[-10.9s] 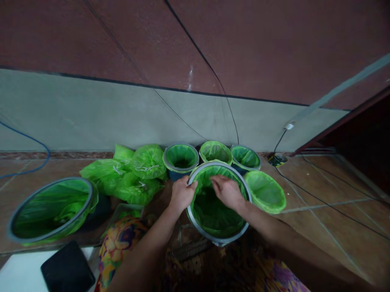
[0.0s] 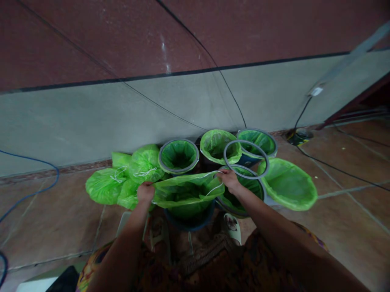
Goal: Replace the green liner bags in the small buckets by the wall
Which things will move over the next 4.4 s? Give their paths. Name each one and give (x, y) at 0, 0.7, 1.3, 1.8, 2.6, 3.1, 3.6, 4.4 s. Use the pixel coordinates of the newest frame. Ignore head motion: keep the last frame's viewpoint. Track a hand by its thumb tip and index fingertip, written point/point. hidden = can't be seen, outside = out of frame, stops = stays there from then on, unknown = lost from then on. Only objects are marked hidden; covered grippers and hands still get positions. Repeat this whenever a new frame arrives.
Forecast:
green drawstring bag with scraps: (187, 191) (182, 193) (179, 195) (177, 194) (178, 194) (182, 198) (186, 199) (184, 207)
right hand: (216, 174)/(216, 173) (209, 174)/(209, 181) (201, 186)/(202, 187) (200, 194)/(197, 191) (202, 180)/(203, 181) (199, 187)/(197, 187) (204, 185)/(202, 187) (199, 209)/(200, 208)

